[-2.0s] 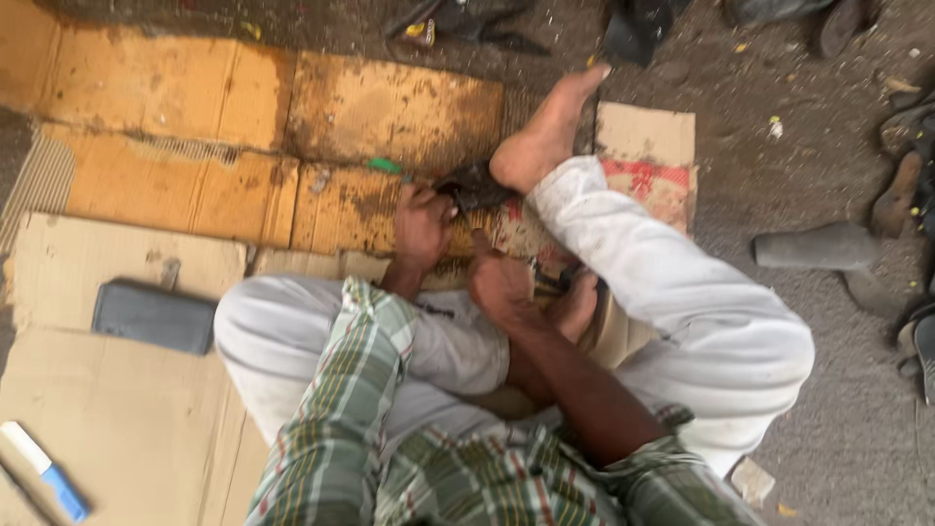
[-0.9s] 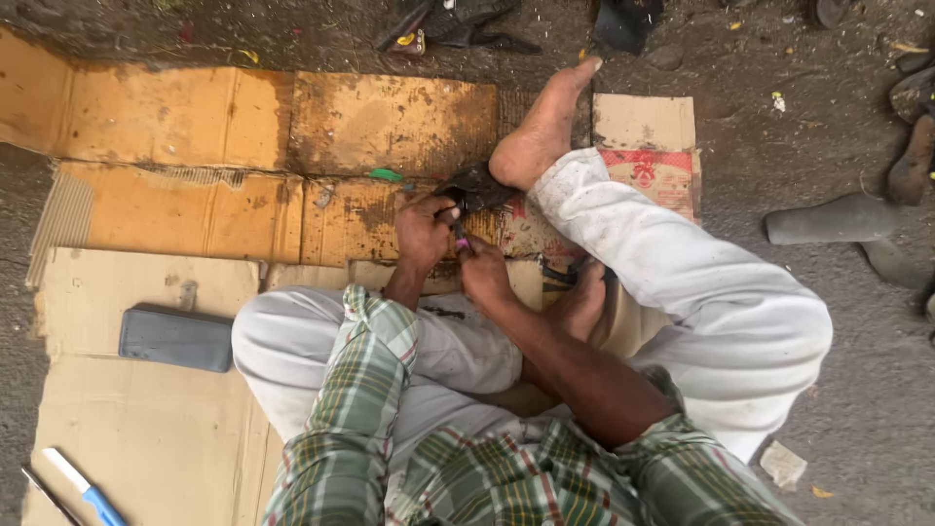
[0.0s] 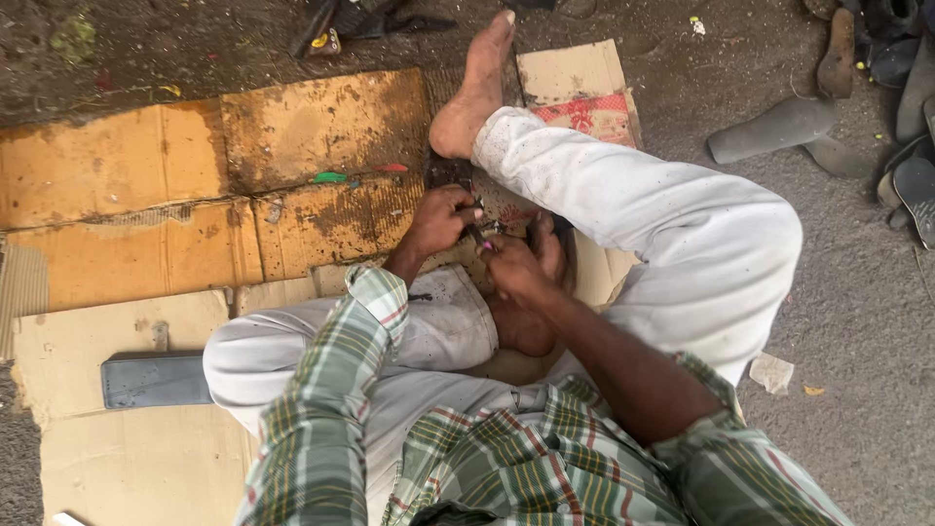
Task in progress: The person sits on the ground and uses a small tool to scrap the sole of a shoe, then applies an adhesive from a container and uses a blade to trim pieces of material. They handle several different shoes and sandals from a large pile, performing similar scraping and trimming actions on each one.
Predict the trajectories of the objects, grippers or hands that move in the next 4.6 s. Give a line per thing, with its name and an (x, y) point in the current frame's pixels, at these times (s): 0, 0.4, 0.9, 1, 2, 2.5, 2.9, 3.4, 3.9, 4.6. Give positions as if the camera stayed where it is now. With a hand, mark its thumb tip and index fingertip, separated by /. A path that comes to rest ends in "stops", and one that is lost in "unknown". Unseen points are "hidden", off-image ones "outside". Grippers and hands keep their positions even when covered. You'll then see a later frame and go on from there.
pink-handled knife: (482, 243) (478, 252) (470, 242) (472, 236) (476, 191) (604, 201) (778, 156) (458, 278) (495, 255) (472, 227)
black shoe with strap: (456, 186) (454, 177) (459, 200) (460, 188) (447, 198) (454, 193) (465, 203) (456, 201) (391, 216) (383, 214)
left hand: (480, 214)/(472, 208) (479, 203)/(472, 202) (468, 197)/(468, 194) (463, 195)/(461, 192) (420, 195)/(417, 196) (447, 202)/(449, 194) (444, 224)/(457, 214) (466, 225)/(461, 213) (459, 203)/(458, 195) (457, 195)/(455, 187)
right hand: (481, 248)/(479, 252) (478, 267)/(477, 262) (461, 253)/(465, 258) (456, 264)/(461, 268) (474, 216)/(482, 215) (627, 212)/(594, 218) (782, 137)/(763, 145) (467, 292)/(459, 298) (493, 254)/(488, 257) (474, 234)/(470, 238)

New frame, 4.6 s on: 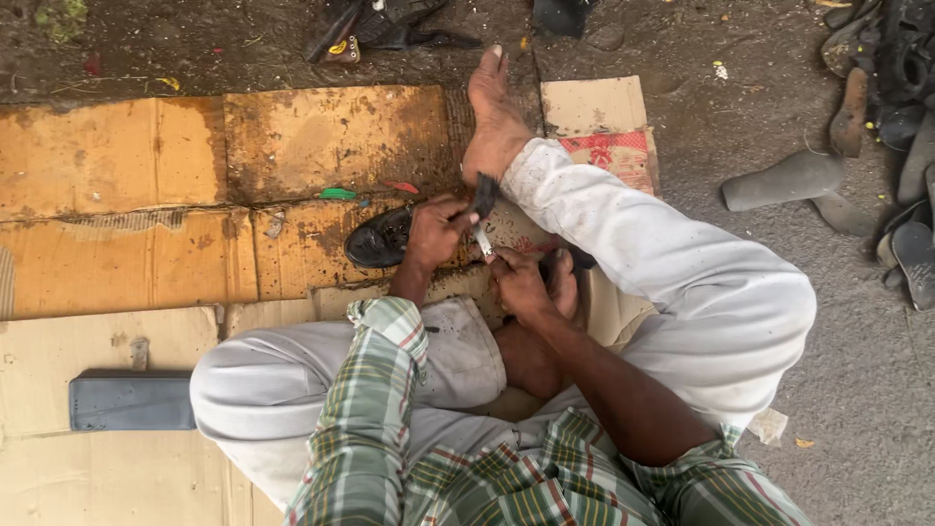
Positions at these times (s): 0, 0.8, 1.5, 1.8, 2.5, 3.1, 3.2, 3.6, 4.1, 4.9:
pink-handled knife: (486, 251) (478, 242) (433, 290) (463, 285) (482, 258) (476, 256) (481, 260) (461, 272) (452, 310) (488, 261)
black shoe with strap: (397, 234) (397, 217) (411, 215) (414, 215) (458, 229) (457, 239) (456, 242) (456, 240) (463, 238) (465, 234)
left hand: (475, 219)/(472, 210) (469, 217)/(460, 208) (449, 195)/(451, 192) (429, 248)/(429, 227) (467, 239)/(458, 226) (463, 233)/(459, 221) (463, 233)/(459, 222) (463, 231)/(459, 220) (461, 270)/(445, 226) (486, 214)/(443, 212)
right hand: (489, 259)/(483, 262) (475, 245)/(475, 247) (434, 295)/(433, 295) (467, 298)/(464, 308) (479, 266)/(473, 271) (477, 270)/(474, 279) (473, 265)/(470, 274) (448, 286)/(443, 295) (450, 318)/(446, 323) (484, 271)/(481, 278)

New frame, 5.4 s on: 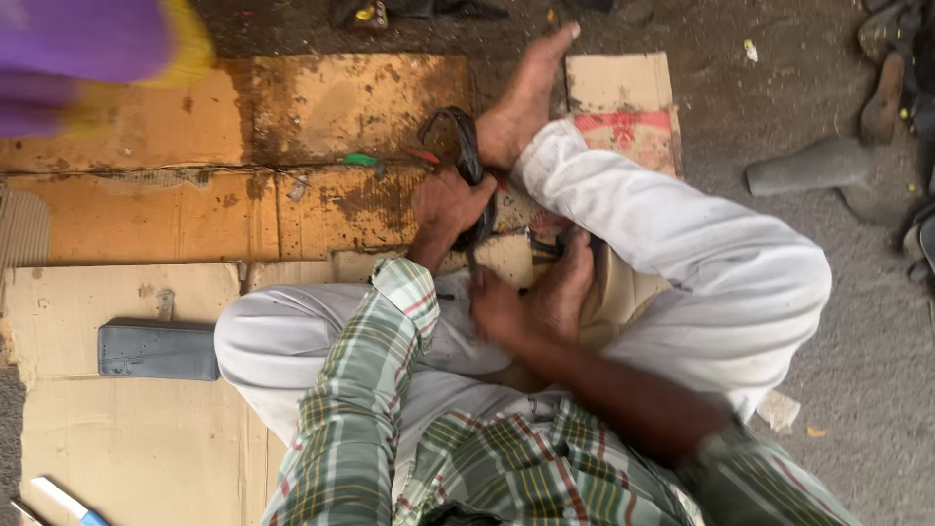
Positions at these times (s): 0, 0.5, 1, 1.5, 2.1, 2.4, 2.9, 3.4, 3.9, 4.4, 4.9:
pink-handled knife: (475, 272) (469, 267) (479, 175) (459, 154) (472, 193) hidden hidden hidden (558, 196) (516, 213) (463, 212)
black shoe with strap: (473, 205) (472, 199) (461, 209) (450, 212) (445, 213) (430, 226) (405, 240) (520, 107) hidden hidden hidden
black sole piece: hidden hidden hidden hidden hidden (483, 189) (470, 197) (485, 196) (497, 194) outside hidden
small brown sandal with yellow trim: (362, 13) (362, 13) (362, 13) (362, 13) (362, 13) (362, 13) (362, 13) (362, 13) (362, 13) (362, 13) outside
left hand: (495, 178)/(454, 189) (455, 176)/(450, 187) (436, 197)/(432, 196) (434, 207)/(430, 197) (431, 208)/(428, 198) (419, 229)/(419, 221) (411, 258)/(405, 240) (502, 232)/(472, 209) (493, 201)/(480, 225) (368, 152)/(365, 136) (371, 2)/outside
right hand: (471, 284)/(466, 289) (468, 269)/(462, 274) (490, 191)/(481, 173) (482, 181)/(465, 152) (490, 222)/(481, 188) (481, 247)/(465, 223) (477, 254)/(466, 246) (546, 232)/(541, 203) (562, 207)/(559, 185) (532, 229)/(527, 206) (496, 131)/(528, 83)

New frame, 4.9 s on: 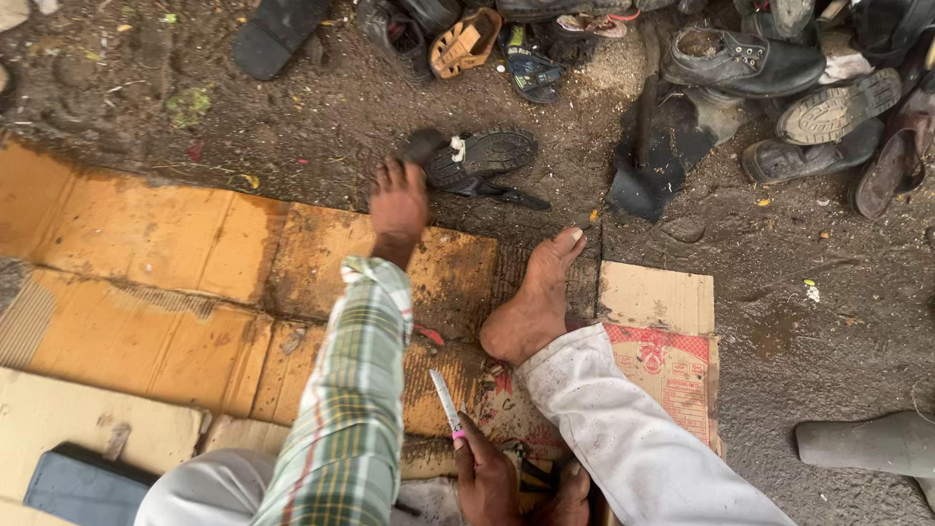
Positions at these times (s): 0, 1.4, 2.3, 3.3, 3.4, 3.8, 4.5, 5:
pink-handled knife: (454, 424) (476, 471) (470, 477) (473, 459) (473, 470) (465, 470) (472, 489) (485, 419)
small brown sandal with yellow trim: (418, 152) (463, 424) (465, 441) (459, 437) (461, 440) (454, 424) (454, 447) (426, 371)
left hand: (413, 175)/(400, 155) (455, 486)/(457, 446) (472, 478)/(453, 446) (450, 454)/(446, 441) (452, 459)/(444, 447) (431, 430)/(428, 424) (455, 512)/(442, 414) (451, 404)/(399, 362)
right hand: (507, 339)/(551, 292) (496, 415)/(481, 408) (481, 417)/(474, 396) (498, 402)/(480, 401) (493, 403)/(480, 400) (451, 435)/(459, 399) (451, 478)/(456, 402) (477, 441)/(485, 416)

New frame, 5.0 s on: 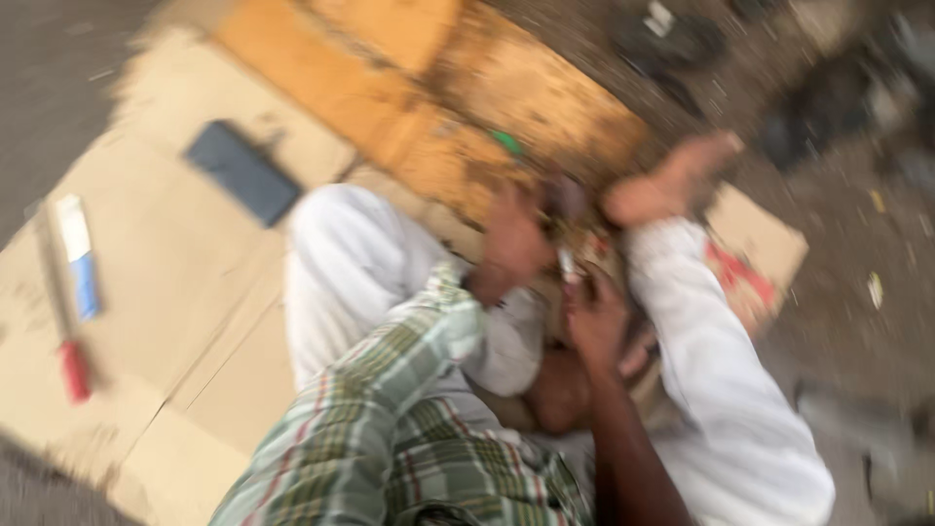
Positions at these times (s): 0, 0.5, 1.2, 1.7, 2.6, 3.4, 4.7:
pink-handled knife: (570, 272) (561, 289) stops
small brown sandal with yellow trim: (560, 205) (553, 267) (522, 233) (530, 224) (544, 206) (525, 200) (521, 182)
long red-handled screwdriver: (63, 321) (63, 321) (41, 373) (553, 248) (564, 283) (584, 274) (560, 177)
left hand: (566, 241)/(540, 187) (461, 149)/(435, 123) (61, 348)/(58, 359) (556, 243)/(558, 224) (551, 163)/(557, 167) (573, 146)/(546, 126) (530, 202)/(512, 156)
right hand: (572, 279)/(579, 266) (567, 253)/(569, 240) (567, 268)/(579, 249) (529, 292)/(532, 263) (568, 343)/(571, 328) (580, 346)/(577, 338) (595, 279)/(621, 232)

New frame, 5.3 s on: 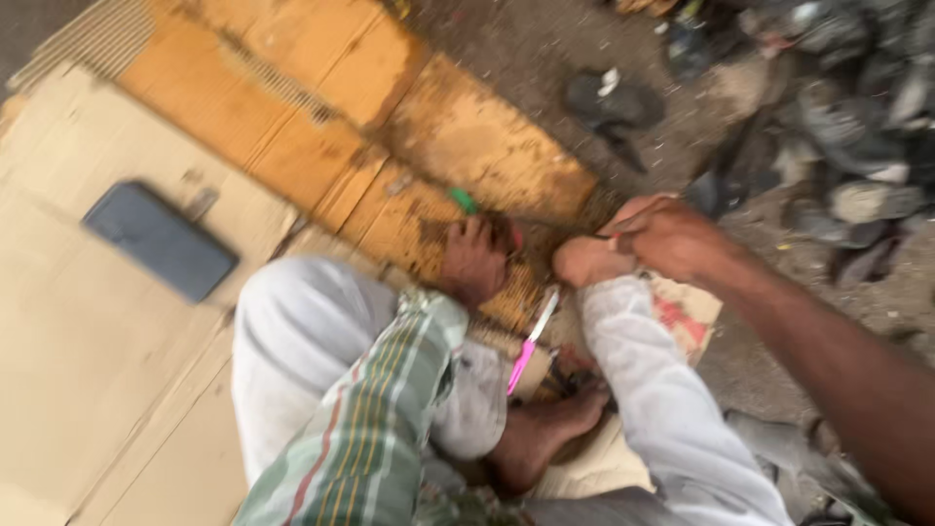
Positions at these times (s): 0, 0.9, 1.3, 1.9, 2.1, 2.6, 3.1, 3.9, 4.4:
pink-handled knife: (532, 340) (532, 340) (532, 340) (529, 329) (527, 337) (565, 320) (537, 315) (531, 292) (530, 305)
small brown sandal with yellow trim: (492, 237) (496, 243) (495, 239) (502, 259) (510, 261) (517, 256) (503, 238) stops
long red-handled screwdriver: (581, 229) (575, 329) (569, 283) stops
left hand: (510, 263)/(503, 221) (505, 276)/(496, 234) (503, 258)/(490, 220) (515, 247)/(512, 248) (509, 294)/(508, 238) (521, 286)/(519, 260) (507, 260)/(501, 255) (512, 253)/(502, 250) (505, 256)/(499, 248)
right hand: (624, 232)/(609, 230) (571, 368)/(567, 352) (558, 339)/(578, 315) (521, 349)/(543, 330) (517, 350)/(537, 337) (550, 338)/(554, 329) (534, 333)/(544, 325) (526, 313)/(530, 299) (527, 313)/(541, 288)

